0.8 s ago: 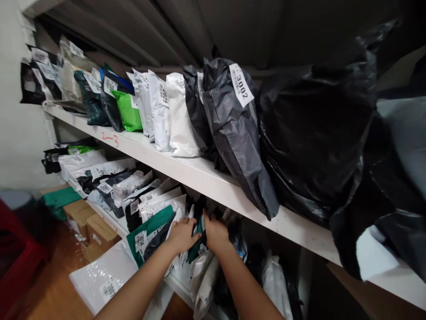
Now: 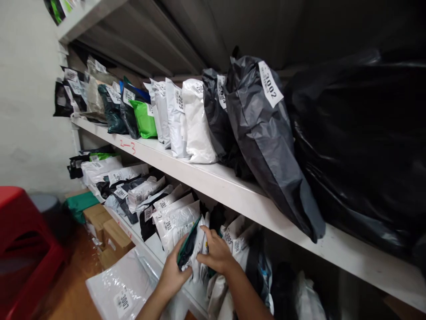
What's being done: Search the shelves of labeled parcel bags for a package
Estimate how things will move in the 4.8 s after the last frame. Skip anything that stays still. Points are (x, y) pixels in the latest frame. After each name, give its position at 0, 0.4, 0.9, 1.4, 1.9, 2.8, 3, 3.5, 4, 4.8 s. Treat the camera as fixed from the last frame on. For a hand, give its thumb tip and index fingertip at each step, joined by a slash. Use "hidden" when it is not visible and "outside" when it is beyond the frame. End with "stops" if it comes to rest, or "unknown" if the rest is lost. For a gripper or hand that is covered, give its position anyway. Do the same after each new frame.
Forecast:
bunch of green, black and white parcel bags: (194, 247) (188, 250) (187, 248) (174, 242) (190, 236) (187, 225) stops
dark green parcel bag: hidden hidden (211, 222) (211, 222) (211, 222) (214, 232) (215, 233) (216, 253) (218, 262) (213, 275)
white labeled parcel bag: (228, 244) (228, 244) (228, 244) (228, 244) (228, 244) (228, 244) (228, 244) (226, 258) (228, 274) (223, 262)
left hand: (187, 263)/(186, 234) (178, 260)/(176, 256) (187, 221)/(194, 207) (177, 213)/(167, 199) (192, 253)/(179, 230) (193, 240)/(191, 221) (202, 245)/(207, 247) (209, 240)/(217, 231) (215, 248)/(224, 226) (210, 259)/(210, 256)
right hand: (198, 256)/(201, 226) (186, 267)/(203, 222) (184, 271)/(200, 222) (176, 265)/(192, 222) (193, 247)/(203, 243) (205, 253)/(212, 232) (215, 249)/(209, 239) (223, 262)/(231, 233) (224, 271)/(227, 258) (227, 270)/(227, 266)

